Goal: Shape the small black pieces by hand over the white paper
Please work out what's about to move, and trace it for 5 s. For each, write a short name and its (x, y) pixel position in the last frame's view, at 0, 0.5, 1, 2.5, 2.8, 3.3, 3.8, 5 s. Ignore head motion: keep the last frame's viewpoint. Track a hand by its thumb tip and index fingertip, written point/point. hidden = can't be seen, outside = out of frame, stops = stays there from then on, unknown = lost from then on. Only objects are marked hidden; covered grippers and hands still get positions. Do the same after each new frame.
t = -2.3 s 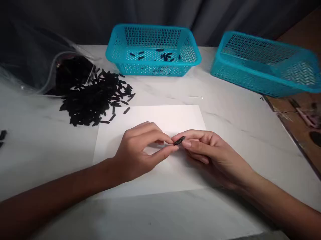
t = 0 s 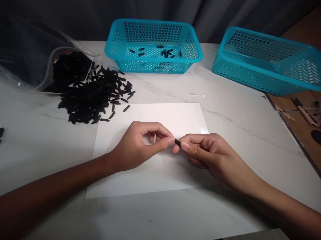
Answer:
small black piece: (178, 143) hidden hidden (176, 136) (179, 135) (178, 136) (178, 141) (178, 141)
left hand: (174, 139)/(174, 147) (170, 134)/(170, 140) (169, 134)/(172, 135) (173, 138)/(171, 137) (174, 137)/(170, 138) (170, 132)/(169, 140) (173, 136)/(171, 144) (172, 136)/(172, 147)

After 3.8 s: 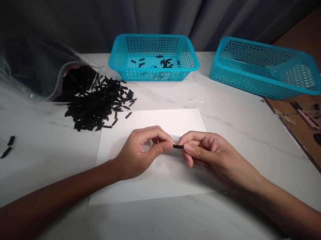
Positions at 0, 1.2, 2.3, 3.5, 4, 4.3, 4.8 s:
small black piece: (178, 147) (178, 147) (178, 147) (172, 143) (168, 146) (168, 140) (170, 134)
small black piece: hidden hidden hidden (181, 147) (178, 152) (184, 155) (190, 147)
left hand: (173, 143)/(172, 150) (172, 142)/(172, 153) (173, 142)/(174, 149) (170, 145)/(174, 136) (165, 147)/(171, 146) (164, 143)/(169, 139) (158, 129)/(165, 121)
right hand: (180, 144)/(178, 149) (178, 148)/(187, 162) (181, 144)/(181, 152) (191, 115)/(167, 121) (181, 129)/(165, 127) (173, 137)/(164, 134) (174, 132)/(175, 142)

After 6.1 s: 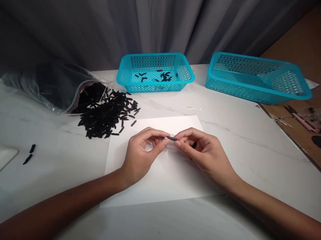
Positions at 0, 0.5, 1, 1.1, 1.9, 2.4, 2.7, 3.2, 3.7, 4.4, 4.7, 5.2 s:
small black piece: (172, 138) (172, 139) (173, 139) (173, 139) (173, 144) (175, 141) (174, 144) (174, 144) (175, 141) (175, 145) (176, 146) (177, 148)
left hand: (167, 140)/(169, 137) (168, 141)/(169, 139) (168, 140)/(169, 139) (169, 141)/(170, 140) (172, 147)/(173, 144) (171, 142)/(170, 143) (172, 144)/(171, 147) (172, 144)/(171, 147) (170, 141)/(170, 143) (173, 145)/(172, 146) (174, 149)/(174, 149) (175, 150)/(173, 151)
right hand: (174, 140)/(175, 142) (175, 141)/(176, 142) (175, 141)/(176, 143) (176, 141)/(176, 143) (174, 143)/(172, 144) (176, 141)/(174, 143) (175, 143)/(172, 143) (176, 143)/(172, 143) (178, 142)/(178, 149) stops

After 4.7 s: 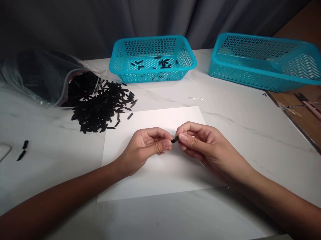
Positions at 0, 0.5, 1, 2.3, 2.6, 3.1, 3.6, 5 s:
small black piece: (175, 139) (176, 141) (175, 140) (181, 133) (182, 139) (177, 147) (177, 149) hidden
small black piece: hidden hidden hidden (168, 134) (169, 136) (167, 140) (167, 142) (168, 131)
left hand: (173, 142)/(173, 143) (174, 143)/(171, 144) (173, 142)/(170, 143) (175, 141)/(174, 127) (178, 145)/(176, 129) (171, 144)/(176, 134) (173, 144)/(170, 131) (167, 136)/(162, 131)
right hand: (177, 133)/(178, 141) (177, 137)/(178, 142) (178, 137)/(179, 144) (182, 125)/(187, 135) (182, 132)/(193, 141) (170, 139)/(171, 141) (169, 141)/(169, 142) (177, 132)/(178, 134)

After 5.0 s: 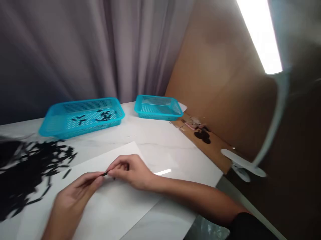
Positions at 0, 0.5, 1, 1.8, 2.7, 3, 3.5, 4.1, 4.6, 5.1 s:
small black piece: hidden (121, 169) (120, 172) (119, 172) hidden hidden hidden hidden (122, 173) (120, 181)
left hand: (106, 179)/(103, 175) (99, 178)/(102, 181) (100, 181)/(101, 182) (100, 180)/(101, 187) (100, 178)/(101, 181) (100, 176)/(98, 184) (101, 178)/(101, 182) (101, 179)/(101, 183) (106, 181)/(106, 177) (104, 176)/(104, 176)
right hand: (105, 174)/(110, 174) (103, 176)/(104, 178) (105, 177)/(104, 179) (105, 180)/(102, 182) (106, 175)/(111, 187) (106, 175)/(111, 188) (105, 178)/(109, 185) (106, 176)/(109, 186) (105, 178)/(108, 180) (114, 168)/(106, 171)

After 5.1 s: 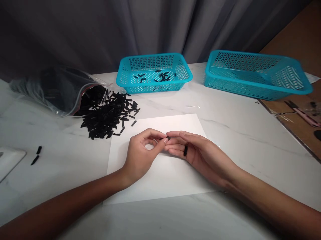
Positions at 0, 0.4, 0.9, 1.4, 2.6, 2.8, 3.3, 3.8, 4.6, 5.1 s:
left hand: (167, 138)/(166, 138) (164, 136)/(164, 135) (167, 143)/(168, 143) (163, 141)/(157, 136) (169, 139)/(169, 137) (169, 139)/(169, 138) stops
right hand: (179, 134)/(170, 135) (177, 143)/(172, 131) (174, 133)/(173, 134) (180, 137)/(177, 131) (176, 137)/(178, 132) (176, 137)/(179, 132) (175, 140)/(179, 135) (176, 140)/(179, 134) (176, 137)/(174, 141) (175, 138)/(171, 138)

